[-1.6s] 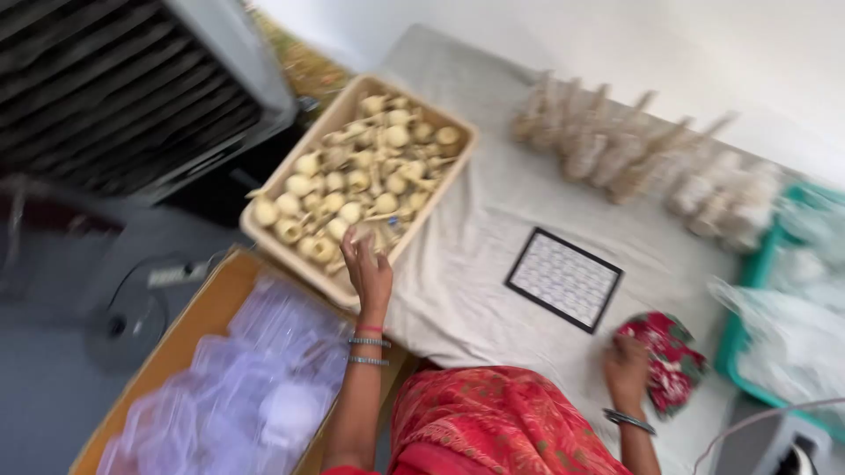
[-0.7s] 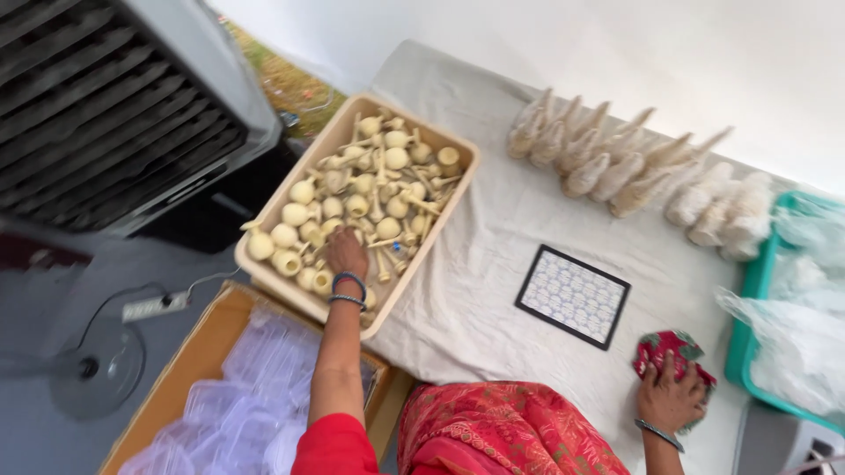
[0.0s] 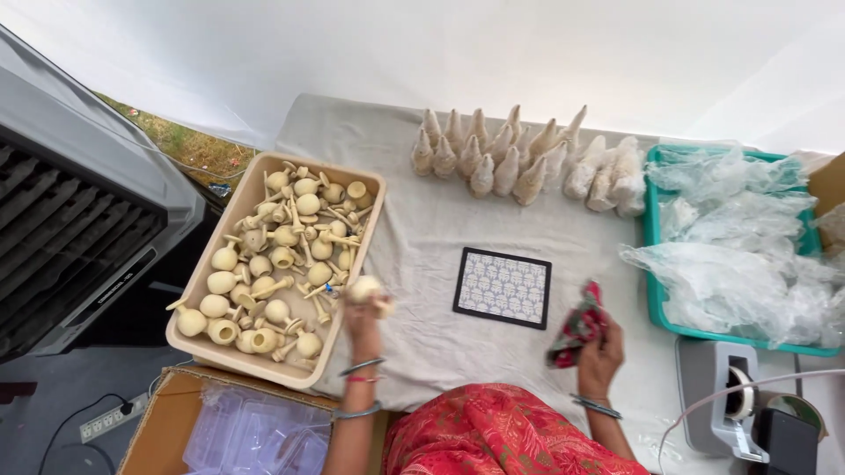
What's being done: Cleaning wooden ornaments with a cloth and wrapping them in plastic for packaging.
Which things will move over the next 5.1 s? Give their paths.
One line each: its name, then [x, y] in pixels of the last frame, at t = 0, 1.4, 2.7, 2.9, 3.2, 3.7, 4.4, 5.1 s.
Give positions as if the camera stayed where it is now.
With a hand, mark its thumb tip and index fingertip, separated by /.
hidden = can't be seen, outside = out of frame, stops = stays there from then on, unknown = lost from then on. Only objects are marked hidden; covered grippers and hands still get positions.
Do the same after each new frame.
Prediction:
red floral cloth: [581, 326] [526, 278] [543, 288] [525, 329] [550, 297] [545, 296] [539, 297] [540, 315]
round hollow wooden ornament base: [367, 290] hidden [517, 288] [532, 304] [523, 292] [526, 291] [507, 279] [525, 286]
left hand: [372, 292]/[362, 283] [519, 298]/[519, 292] [545, 298]/[523, 285] [536, 321]/[544, 288] [549, 301]/[526, 278] [524, 306]/[532, 271] [519, 290]/[505, 269] [546, 307]/[527, 283]
right hand: [596, 326]/[600, 310] [531, 269]/[534, 267] [515, 308]/[537, 287] [516, 324]/[517, 299] [531, 303]/[539, 286] [550, 291]/[550, 282] [535, 309]/[550, 287] [530, 304]/[545, 276]

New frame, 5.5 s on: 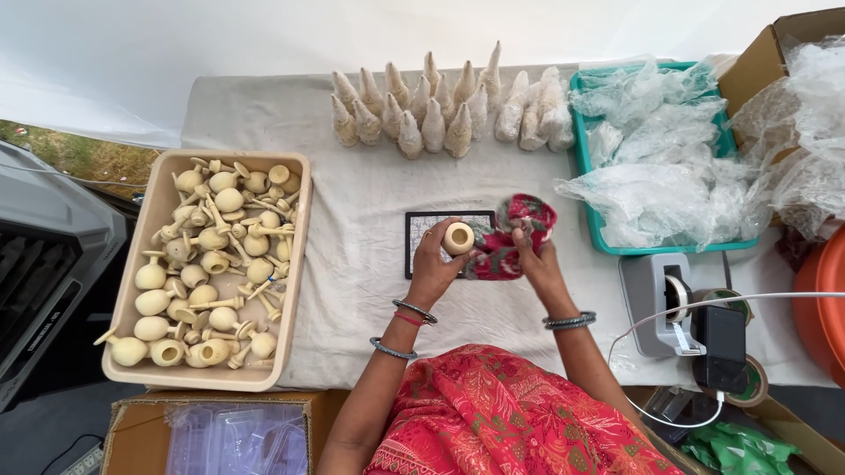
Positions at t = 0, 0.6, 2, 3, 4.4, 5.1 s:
red floral cloth: [515, 237] [481, 238] [508, 241] [486, 269] [518, 303] [497, 310]
round hollow wooden ornament base: [458, 239] [460, 229] [447, 224] [475, 256] [526, 204] [521, 209]
left hand: [475, 254]/[459, 220] [473, 237]/[458, 215] [441, 227]/[443, 216] [476, 268]/[475, 237] [255, 341]/[247, 336] [244, 309]/[245, 306]
right hand: [510, 234]/[507, 235] [482, 229]/[479, 219] [506, 241]/[499, 234] [482, 230]/[481, 231] [516, 206]/[530, 189] [506, 301]/[524, 276]

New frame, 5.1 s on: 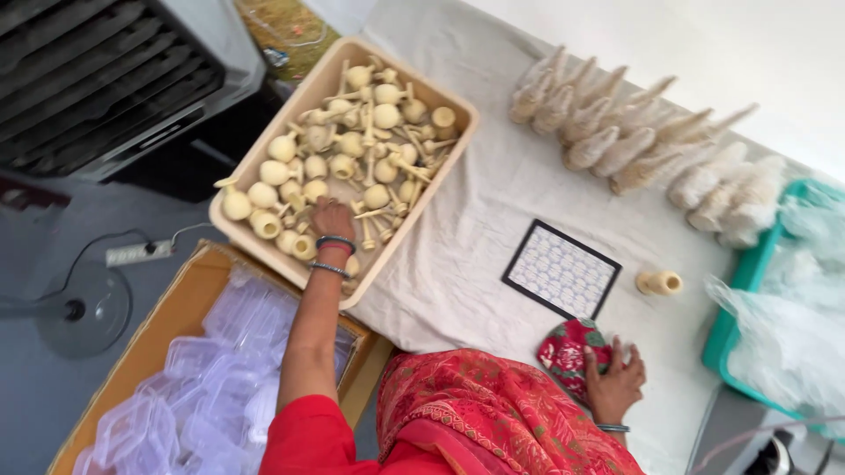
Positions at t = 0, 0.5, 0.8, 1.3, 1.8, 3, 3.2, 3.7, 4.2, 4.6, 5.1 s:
red floral cloth: [572, 354] [615, 312] [627, 256] [638, 263] [644, 282] [621, 290] [614, 291] [641, 284] [688, 291] [666, 290] [648, 298]
slender wooden ornament stem: hidden [461, 225] [505, 237] [592, 261] [593, 233] [614, 267] [606, 267] [599, 262] [591, 256] [605, 280] [626, 272]
left hand: [341, 218]/[343, 215] [455, 234]/[459, 230] [598, 275]/[594, 275] [606, 248]/[595, 264] [601, 228]/[607, 230] [588, 261]/[603, 262] [589, 260]/[602, 276] [594, 268]/[605, 269] [578, 247]/[590, 248] [614, 284]/[613, 277] [604, 269]/[614, 263]
right hand: [587, 352]/[620, 339] [614, 325]/[629, 318] [626, 258]/[630, 252] [621, 270]/[635, 260] [656, 262]/[653, 262] [596, 282]/[597, 274] [588, 285]/[585, 282] [633, 267]/[628, 264] [702, 270]/[686, 270] [650, 270]/[644, 269] [619, 288]/[626, 277]

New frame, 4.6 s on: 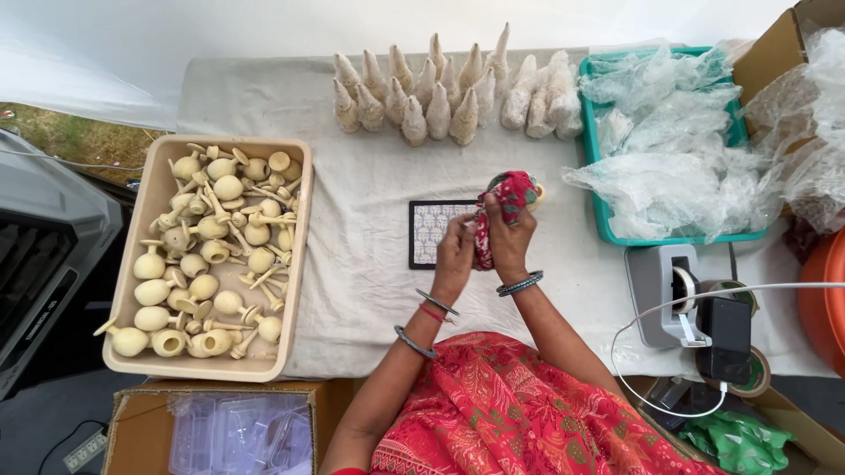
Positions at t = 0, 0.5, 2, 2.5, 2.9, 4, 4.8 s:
red floral cloth: [503, 208] [494, 222] [530, 290] stops
round hollow wooden ornament base: [537, 194] [537, 194] [520, 194] [465, 210] [464, 220] [459, 212] [465, 223]
slender wooden ornament stem: [467, 224] [481, 209] [568, 189] [493, 194] [486, 189] [471, 202] [470, 210]
left hand: [473, 224]/[475, 218] [461, 216]/[471, 206] [534, 217]/[519, 192] [496, 228]/[472, 198] [498, 232]/[477, 212] [477, 214]/[461, 197] [484, 228]/[468, 220]
right hand: [485, 199]/[484, 200] [472, 227]/[476, 214] [552, 202]/[558, 191] [487, 209]/[489, 196] [484, 207]/[488, 188] [538, 152]/[518, 187] [526, 154]/[516, 196]

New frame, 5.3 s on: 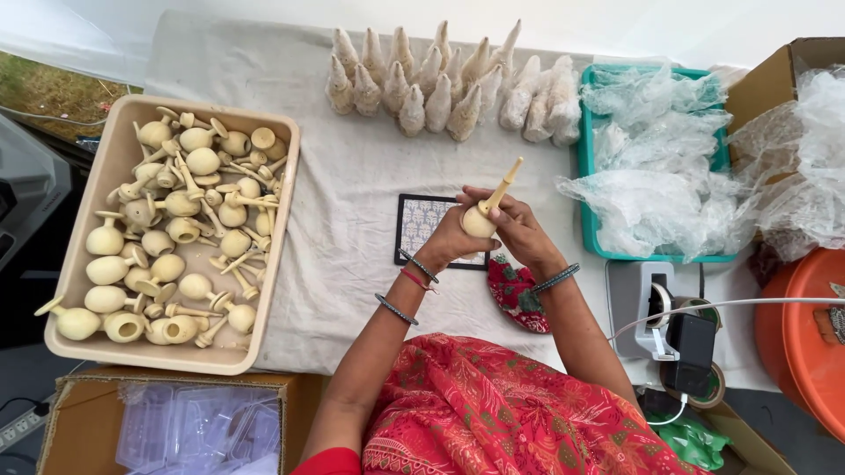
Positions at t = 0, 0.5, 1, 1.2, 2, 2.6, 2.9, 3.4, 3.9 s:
round hollow wooden ornament base: [478, 222] [479, 221] [471, 225] [461, 226] [446, 211] stops
slender wooden ornament stem: [502, 186] [499, 181] [488, 198] [465, 197] [445, 210] stops
clear plastic wrap sheet: [643, 208] [643, 208] [643, 208] [643, 208] [643, 208] [696, 186] [634, 193] [543, 175] [443, 168]
left hand: [498, 245]/[497, 222] [499, 234]/[487, 218] [477, 241]/[454, 194] [468, 238]/[453, 203] [436, 228]/[429, 197] [596, 223]/[585, 179] [575, 169]/[574, 161] [466, 170]/[480, 154] [343, 169]/[315, 149]
right hand: [492, 208]/[473, 189] [490, 207]/[470, 202] [469, 219]/[473, 204] [456, 220]/[459, 208] [528, 198]/[550, 172] [677, 211]/[708, 196] [668, 199]/[663, 198] [636, 182]/[677, 152] [529, 194]/[524, 189]

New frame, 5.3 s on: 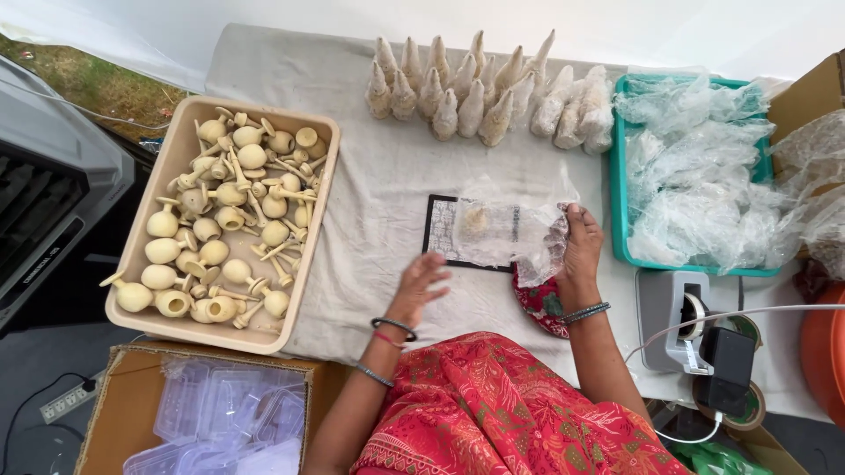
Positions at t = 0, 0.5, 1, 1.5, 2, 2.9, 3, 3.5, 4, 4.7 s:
round hollow wooden ornament base: [475, 220] [475, 220] [475, 220] [475, 220] [475, 220] [587, 211] [545, 222] [455, 232] [448, 236] [506, 218]
slender wooden ornament stem: [477, 215] hidden hidden hidden hidden [613, 184] [558, 202] [443, 208] [430, 222] [507, 212]
clear plastic wrap sheet: [512, 227] [529, 238] [542, 238] [515, 226] [463, 212] [437, 216] [444, 220] [401, 219] [400, 220] [455, 231]
left hand: [444, 266]/[438, 253] [484, 263]/[488, 268] [443, 253]/[446, 260] [409, 312]/[426, 289] [406, 223]/[390, 193] [421, 264]/[397, 238] [423, 265]/[396, 240] [386, 257]/[359, 237] [388, 259]/[358, 242] [424, 285]/[403, 254]
right hand: [573, 203]/[563, 207] [604, 210]/[591, 212] [644, 194]/[629, 194] [577, 196]/[573, 185] [535, 197]/[528, 182] [575, 209]/[590, 201] [533, 230]/[538, 216] [445, 235]/[457, 219] [442, 246]/[444, 223] [485, 223]/[498, 204]

